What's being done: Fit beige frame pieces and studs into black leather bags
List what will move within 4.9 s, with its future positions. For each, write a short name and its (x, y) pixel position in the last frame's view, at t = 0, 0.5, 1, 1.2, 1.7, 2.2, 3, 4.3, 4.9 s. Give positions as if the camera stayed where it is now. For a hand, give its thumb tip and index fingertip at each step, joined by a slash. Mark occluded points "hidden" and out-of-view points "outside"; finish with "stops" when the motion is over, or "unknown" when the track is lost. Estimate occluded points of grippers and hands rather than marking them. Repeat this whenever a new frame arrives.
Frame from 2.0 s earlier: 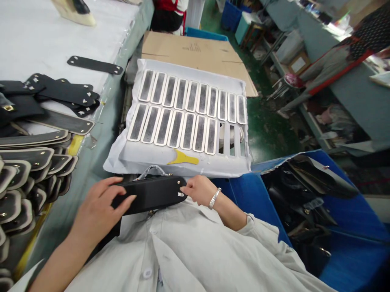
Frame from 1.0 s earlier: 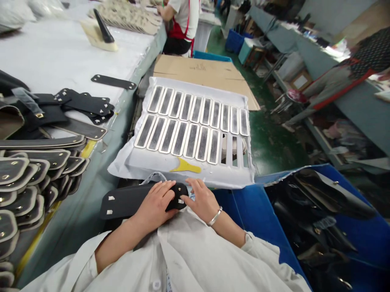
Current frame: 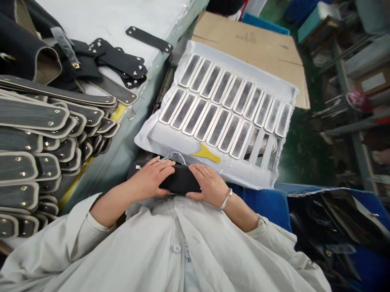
black leather bag with studded base: (171, 178) (169, 177) (164, 175) (163, 174) (160, 174) (160, 179) (162, 174) (169, 178) (169, 179)
left hand: (168, 187)/(173, 175) (166, 188)/(171, 174) (131, 170)/(124, 173) (129, 168)/(125, 174) (128, 166)/(125, 174) (128, 170)/(124, 175) (129, 170)/(130, 160) (147, 173)/(141, 156) (148, 178)/(144, 159)
right hand: (189, 193)/(189, 168) (176, 193)/(179, 167) (171, 190)/(173, 164) (155, 187)/(157, 160) (144, 184)/(147, 159) (144, 186)/(147, 161) (146, 187)/(144, 165) (186, 180)/(191, 163) (155, 183)/(165, 168)

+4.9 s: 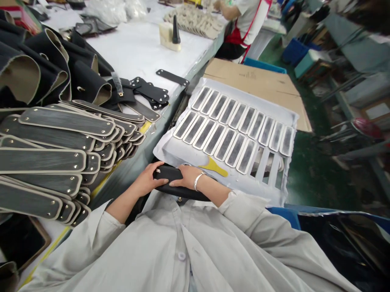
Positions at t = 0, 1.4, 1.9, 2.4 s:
left hand: (166, 179)/(164, 163) (157, 172)/(157, 165) unknown
right hand: (172, 184)/(180, 173) (215, 190)/(212, 180) (217, 187)/(213, 182) (216, 196)/(214, 184)

